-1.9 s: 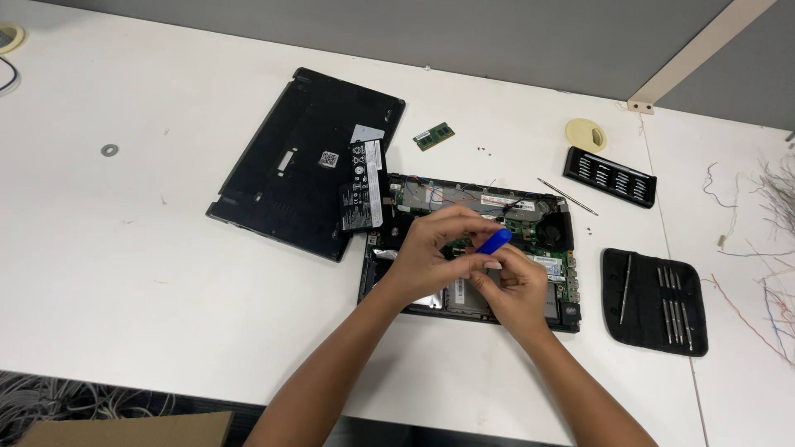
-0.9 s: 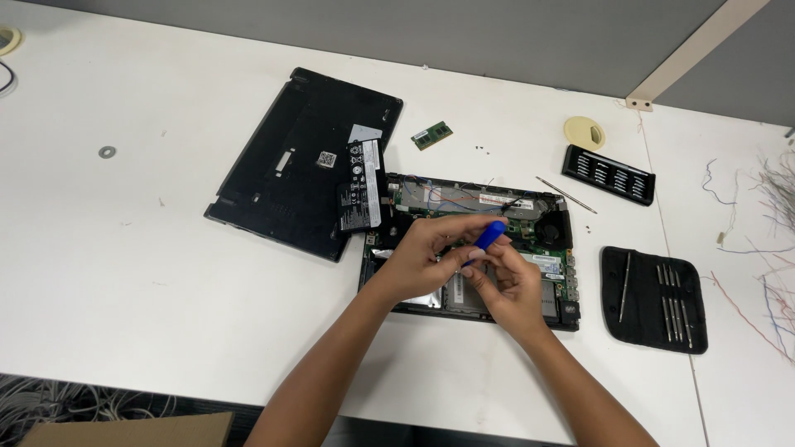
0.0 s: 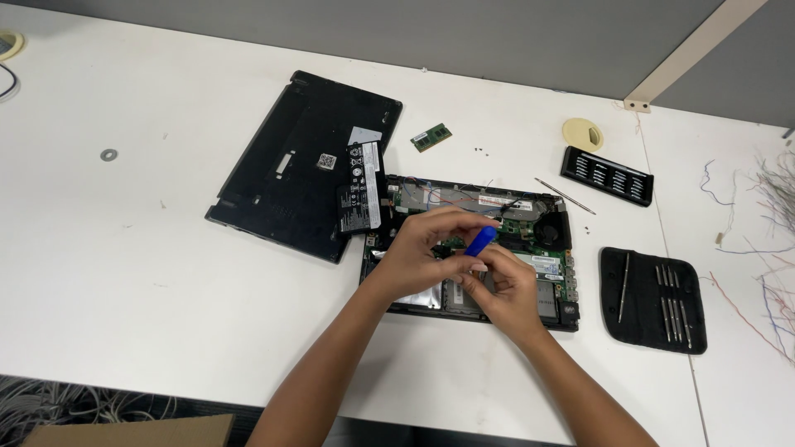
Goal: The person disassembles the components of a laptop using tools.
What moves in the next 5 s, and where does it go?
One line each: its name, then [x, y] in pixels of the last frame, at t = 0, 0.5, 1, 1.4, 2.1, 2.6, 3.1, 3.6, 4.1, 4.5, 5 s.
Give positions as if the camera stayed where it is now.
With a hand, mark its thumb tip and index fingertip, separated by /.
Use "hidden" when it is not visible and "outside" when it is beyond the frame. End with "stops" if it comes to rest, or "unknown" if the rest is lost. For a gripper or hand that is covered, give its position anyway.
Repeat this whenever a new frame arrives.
blue-handled screwdriver: [472, 253] [471, 251] [472, 252] [472, 246] [444, 218] [441, 216] [440, 216] [441, 217] [440, 217] [440, 217] [463, 236]
left hand: [485, 267]/[497, 226] [480, 261]/[493, 225] [480, 263]/[494, 224] [474, 252]/[487, 218] [448, 214]/[445, 179] [445, 214]/[440, 179] [444, 214]/[440, 180] [446, 214]/[443, 182] [444, 214]/[442, 180] [444, 214]/[439, 179] [469, 239]/[472, 205]
right hand: [460, 276]/[462, 256] [457, 277]/[458, 255] [457, 277]/[457, 255] [463, 271]/[462, 258] [472, 262]/[469, 256] [453, 287]/[452, 277] [458, 293]/[450, 281] [447, 287]/[451, 280] [447, 286]/[454, 275] [450, 280]/[455, 273] [464, 275]/[462, 256]

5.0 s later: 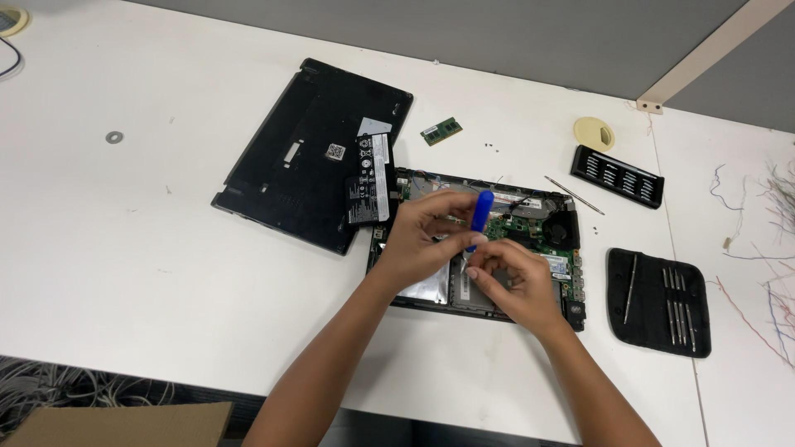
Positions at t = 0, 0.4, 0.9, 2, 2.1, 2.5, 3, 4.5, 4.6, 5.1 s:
blue-handled screwdriver: [475, 233] [486, 244] [485, 244] [489, 248] [488, 247] [488, 247] [488, 258] [477, 251] [480, 252] [468, 239]
left hand: [480, 237]/[485, 202] [492, 251]/[497, 219] [491, 250]/[497, 219] [488, 249]/[510, 210] [491, 252]/[511, 213] [491, 250]/[505, 221] [494, 263]/[511, 234] [490, 263]/[499, 228] [484, 258]/[503, 225] [476, 248]/[477, 215]
right hand: [472, 272]/[471, 254] [468, 271]/[469, 260] [467, 270]/[470, 261] [471, 272]/[469, 267] [471, 272]/[466, 266] [474, 271]/[474, 263] [471, 273]/[476, 264] [463, 278]/[467, 270] [464, 275]/[463, 267] [463, 278]/[459, 263]

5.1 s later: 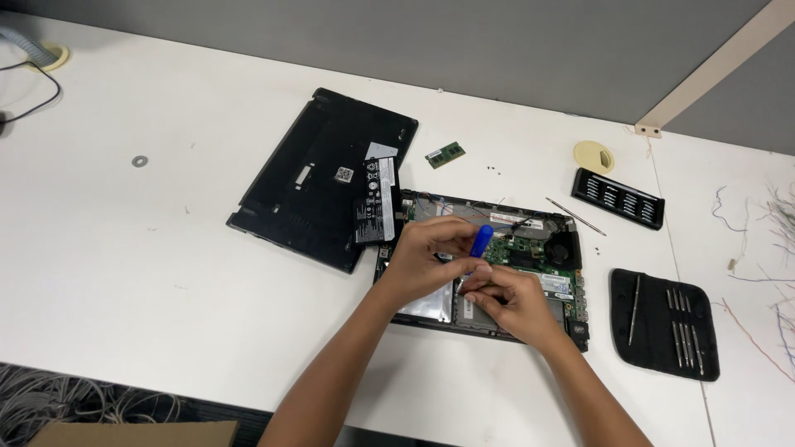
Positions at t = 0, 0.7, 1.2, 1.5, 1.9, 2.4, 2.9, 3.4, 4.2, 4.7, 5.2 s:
blue-handled screwdriver: [475, 257] [464, 244] [462, 244] [463, 245] [465, 244] [462, 244] [462, 244] [464, 246] [474, 262] stops
left hand: [483, 266]/[483, 234] [473, 248]/[472, 221] [475, 249]/[474, 221] [475, 248]/[474, 223] [476, 248]/[475, 222] [474, 248]/[473, 221] [476, 248]/[475, 220] [478, 252]/[477, 222] [487, 271]/[486, 244] stops
right hand: [471, 295]/[467, 281] [459, 302]/[461, 294] [459, 300]/[464, 294] [459, 301]/[467, 292] [462, 302]/[469, 295] [464, 302]/[469, 295] [459, 305]/[461, 295] [462, 303]/[466, 298] stops

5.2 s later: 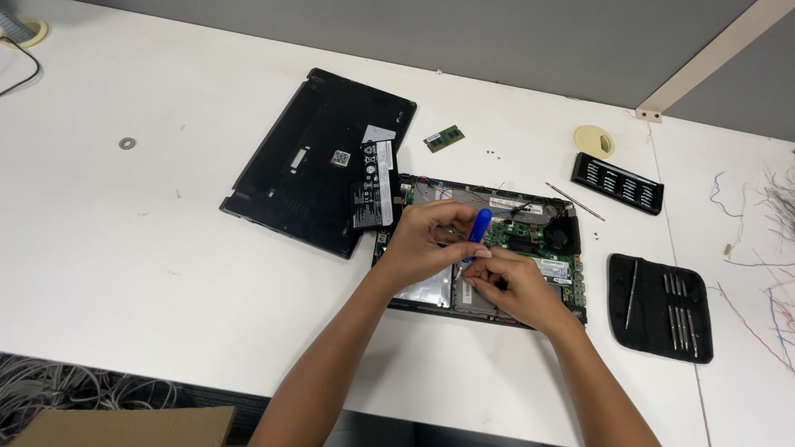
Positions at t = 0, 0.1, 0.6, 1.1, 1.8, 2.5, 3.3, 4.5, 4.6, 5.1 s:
left hand: [486, 252]/[484, 225] [486, 253]/[487, 224] [487, 252]/[488, 223] [491, 257]/[492, 224] [491, 252]/[495, 214] [489, 257]/[483, 234] [480, 249]/[498, 219] [481, 248]/[489, 211] stops
right hand: [471, 284]/[468, 277] [472, 284]/[467, 276] [472, 284]/[469, 276] [470, 284]/[469, 272] [461, 273]/[469, 267] [462, 274]/[460, 261] [464, 274]/[463, 260] [461, 292]/[467, 278] stops

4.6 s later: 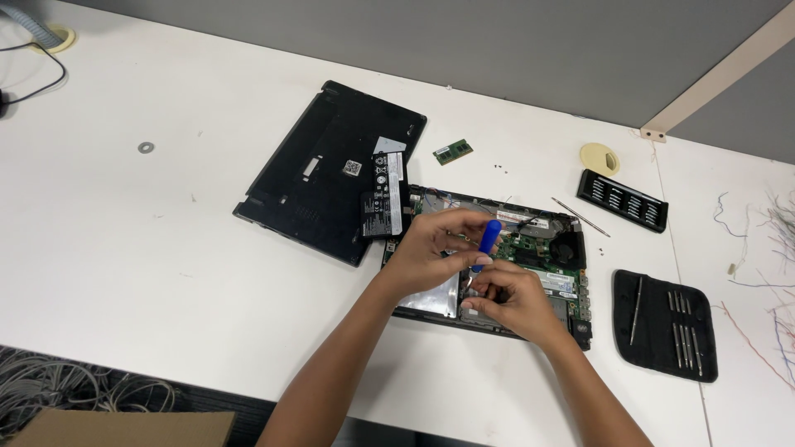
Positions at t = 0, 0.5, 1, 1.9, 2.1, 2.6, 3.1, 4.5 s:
blue-handled screwdriver: [483, 253] [483, 252] [472, 238] [476, 244] [475, 244] [491, 256] [516, 262] [540, 273]
left hand: [487, 260]/[496, 224] [489, 257]/[498, 223] [474, 241]/[476, 209] [481, 247]/[486, 218] [478, 246]/[482, 218] [498, 260]/[497, 235] [439, 231]/[451, 225] [433, 272]/[439, 247]
right hand: [466, 304]/[473, 290] [469, 297]/[470, 287] [516, 278]/[517, 272] [608, 287]/[609, 274] [621, 274]/[621, 267] [549, 257]/[552, 243] [499, 267]/[498, 265] [523, 279]/[522, 278]

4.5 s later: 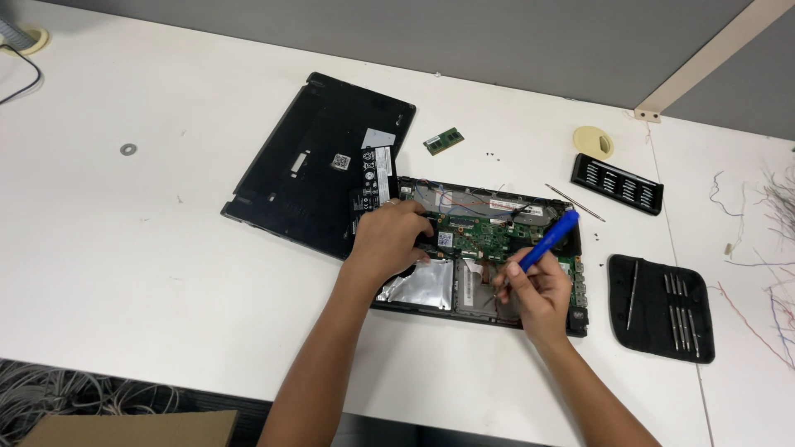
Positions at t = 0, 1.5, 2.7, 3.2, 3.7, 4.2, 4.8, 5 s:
blue-handled screwdriver: [529, 260] [507, 267] [510, 265] [494, 258] [501, 257] [495, 264] [539, 245] [535, 248]
foil-covered hard drive: [419, 282] [413, 269] [423, 250] [427, 258] [433, 260] [430, 266] [467, 237] [462, 236]
left hand: [423, 263]/[428, 237] [445, 293]/[444, 251] [425, 216]/[435, 208] [447, 221]/[454, 213] [352, 147]/[361, 148] [347, 147]/[355, 147] [366, 156]/[373, 153] [415, 194]/[416, 189]
right hand: [513, 266]/[512, 265] [505, 267]/[497, 277] [510, 257]/[504, 274] [462, 259]/[486, 265] [476, 259]/[486, 261] [478, 271]/[480, 263] [517, 241]/[531, 246] [512, 243]/[525, 250]

